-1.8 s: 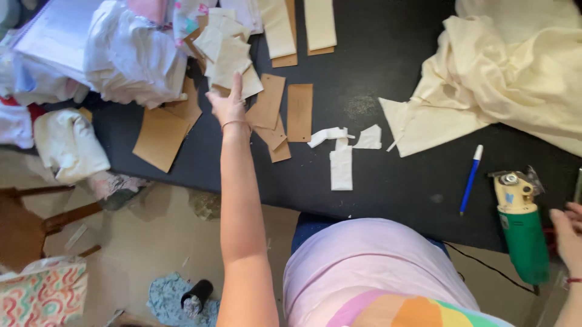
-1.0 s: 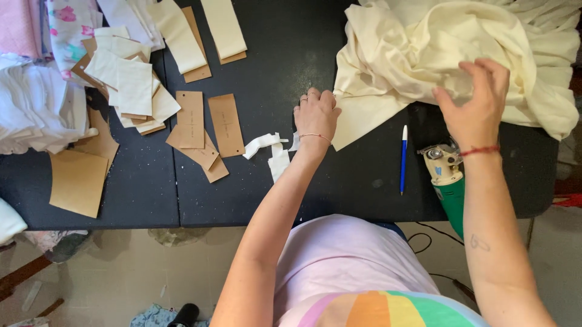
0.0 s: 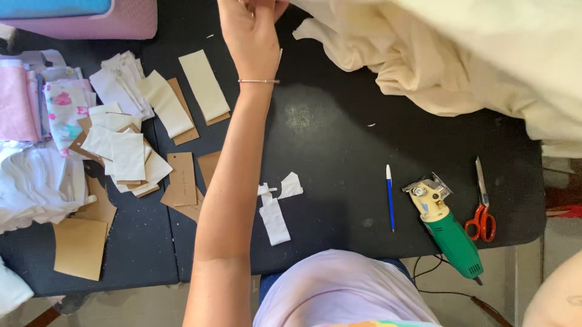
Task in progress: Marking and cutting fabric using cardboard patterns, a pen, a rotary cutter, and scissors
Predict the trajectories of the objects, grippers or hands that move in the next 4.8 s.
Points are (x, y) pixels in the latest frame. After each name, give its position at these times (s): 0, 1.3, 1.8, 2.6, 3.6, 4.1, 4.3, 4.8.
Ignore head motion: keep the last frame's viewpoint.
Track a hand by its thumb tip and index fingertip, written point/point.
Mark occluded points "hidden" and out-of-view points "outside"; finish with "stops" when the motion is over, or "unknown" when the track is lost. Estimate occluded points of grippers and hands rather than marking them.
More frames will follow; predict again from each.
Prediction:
large cream fabric: (455, 50) (423, 80) (423, 115) (388, 116) (382, 116) (372, 123) (368, 125) (385, 132)
left hand: (272, 25)/(268, 11) (302, 77)/(302, 78) (326, 196)/(317, 183) (303, 190)/(302, 182) (280, 178)/(282, 174) (286, 185)/(267, 166) (296, 195)/(293, 192) (319, 215)/(311, 214)

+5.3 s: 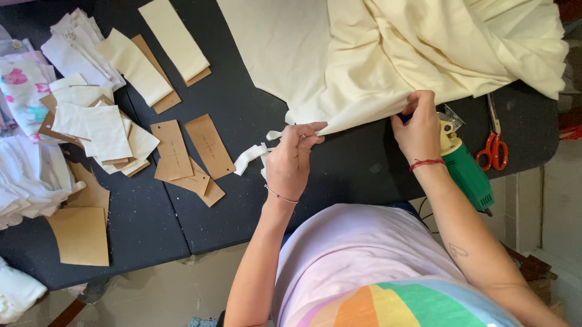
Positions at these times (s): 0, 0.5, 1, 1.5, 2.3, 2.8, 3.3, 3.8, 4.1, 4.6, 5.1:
large cream fabric: (387, 55) (383, 35) (391, 45) (382, 57) (376, 46) (374, 42) (374, 42) (379, 39) (362, 45) stops
blue pen with white cap: (404, 118) (404, 118) (404, 118) (404, 118) (404, 118) (404, 118) (404, 118) (404, 118) (404, 118) (354, 202) (239, 304)
bunch of white fabric scraps: (256, 157) (256, 157) (256, 157) (256, 157) (256, 157) (256, 157) (256, 157) (256, 157) (256, 157) (282, 154) (234, 245)
left hand: (316, 135)/(313, 140) (261, 56)/(264, 70) (304, 123)/(304, 110) (301, 104)/(298, 96) (295, 109)/(286, 101) (284, 107)/(277, 102) (274, 95)/(270, 96) (326, 115)/(322, 95) (343, 136)/(336, 102) (286, 168)/(274, 160) (240, 245)/(240, 246)
right hand: (397, 117)/(414, 100) (490, 35)/(484, 37) (504, 80)/(496, 83) (391, 85)/(385, 79) (345, 84)/(346, 83) (336, 76)/(339, 79) (332, 66)/(330, 68) (342, 86)/(341, 82) (386, 143)/(403, 139) (409, 195)/(413, 198) (337, 202)/(333, 199)

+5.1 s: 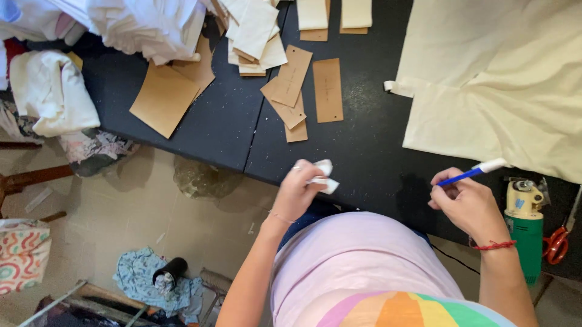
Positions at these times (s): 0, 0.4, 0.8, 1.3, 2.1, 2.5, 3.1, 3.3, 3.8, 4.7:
blue pen with white cap: (469, 174) (384, 170) (340, 95) (404, 101) (455, 121) (457, 120) (489, 108) (524, 91) (483, 82) (482, 172)
rectangular cardboard pattern: (327, 90) (327, 90) (327, 90) (382, 100) (427, 116) (430, 118) (431, 116) (429, 116) (429, 120) (426, 114)
bunch of white fabric scraps: (323, 176) (171, 189) hidden hidden hidden hidden hidden hidden hidden hidden
left hand: (323, 180)/(322, 181) (186, 183)/(171, 184) (233, 149)/(236, 144) (290, 132)/(294, 130) (300, 130)/(306, 130) (304, 130)/(309, 130) (425, 132)/(441, 115) (427, 131)/(445, 107) (429, 120)/(445, 108) (434, 127)/(438, 120)
right hand: (437, 191)/(432, 188) (357, 155)/(351, 167) (325, 109)/(341, 92) (391, 111)/(394, 108) (436, 130)/(444, 124) (439, 131)/(447, 126) (472, 118)/(471, 116) (495, 90)/(492, 90) (460, 80)/(462, 79) (461, 154)/(462, 150)

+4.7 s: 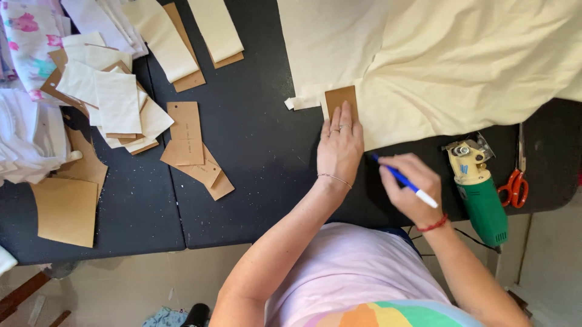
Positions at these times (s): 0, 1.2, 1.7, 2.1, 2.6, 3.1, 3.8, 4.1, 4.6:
blue pen with white cap: (405, 181) (409, 91) (401, 168) stops
green electric rotary cutter: (477, 191) (477, 191) (474, 182) (482, 195) (409, 212) (371, 198) (370, 201) (369, 199) (368, 195)
rectangular cardboard pattern: (344, 114) (347, 113) (342, 114) (343, 122) (250, 139) stops
left hand: (353, 131)/(354, 121) (355, 149)/(372, 129) (353, 160)/(361, 134) (336, 164)/(355, 151) (314, 174)/(315, 168) (323, 155)/(321, 157) stops
right hand: (382, 163)/(380, 160) (383, 119)/(396, 124) (456, 200)/(500, 179) (465, 211)/(498, 193) (392, 239)/(395, 220) (337, 213)/(364, 195) (335, 212)/(361, 198) (332, 208)/(359, 196) (330, 204)/(356, 192)

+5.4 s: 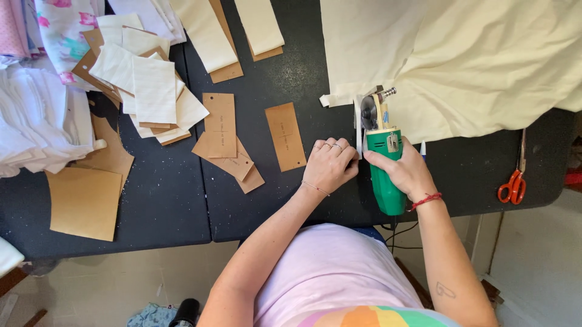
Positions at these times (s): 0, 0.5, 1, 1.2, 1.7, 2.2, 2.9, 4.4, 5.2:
green electric rotary cutter: (384, 150) (385, 161) (420, 199) (419, 192) (420, 187) (419, 157) (435, 122) (413, 108) (405, 183)
cream fabric rectangle: hidden hidden hidden hidden hidden hidden (377, 116) (371, 151) (358, 194)
left hand: (354, 158)/(350, 159) (334, 153)/(332, 155) (374, 168)/(390, 148) (375, 170)/(388, 149) (374, 170)/(387, 150) (374, 170)/(387, 149) (373, 171)/(379, 151) (367, 176)/(368, 176) (361, 187)/(355, 180)
right hand: (361, 154)/(382, 146) (366, 175)/(383, 157) (402, 208)/(419, 195) (402, 198)/(418, 187) (401, 192)/(417, 181) (398, 163)/(415, 151) (425, 138)/(429, 115) (422, 139)/(419, 105) (501, 186)/(517, 181)

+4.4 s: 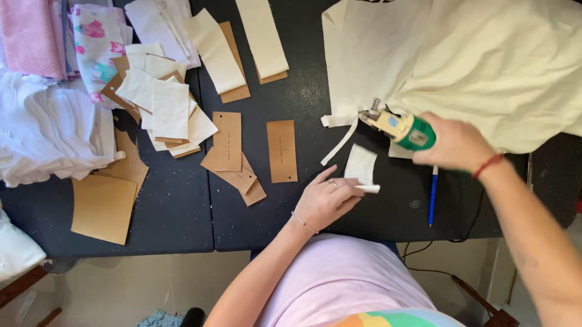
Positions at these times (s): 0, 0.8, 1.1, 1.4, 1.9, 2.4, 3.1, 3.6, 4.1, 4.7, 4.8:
green electric rotary cutter: (406, 130) (400, 202) stops
red-handled scissors: (529, 177) (526, 198) (516, 197) (458, 219) (384, 266) (380, 265) (362, 251) (387, 232) (372, 228) (345, 212) (332, 207)
rectangular cardboard pattern: (282, 151) (282, 151) (282, 151) (282, 151) (282, 151) (282, 151) (282, 151) (282, 151) (274, 147) (129, 110) (126, 118)
cream fabric rectangle: (361, 170) (346, 212) (333, 213) (322, 208) (313, 211) (319, 215) (337, 234) (305, 153) (291, 154) (156, 107) (148, 109)
left hand: (357, 194)/(357, 193) (346, 204)/(342, 197) (339, 208)/(340, 203) (325, 207)/(326, 201) (321, 214)/(319, 193) (323, 220)/(322, 195) (338, 242)/(336, 234) (310, 182)/(313, 176) (296, 172)/(265, 141) (157, 124)/(124, 115) (156, 127)/(110, 118)
right hand: (413, 160)/(412, 127) (504, 209)/(520, 206) (500, 213)/(520, 207) (455, 244)/(443, 229) (417, 311)/(386, 281) (404, 305)/(379, 277) (386, 290)/(358, 259) (399, 268)/(375, 238) (365, 252)/(363, 235) (339, 239)/(344, 223) (333, 229)/(335, 208)

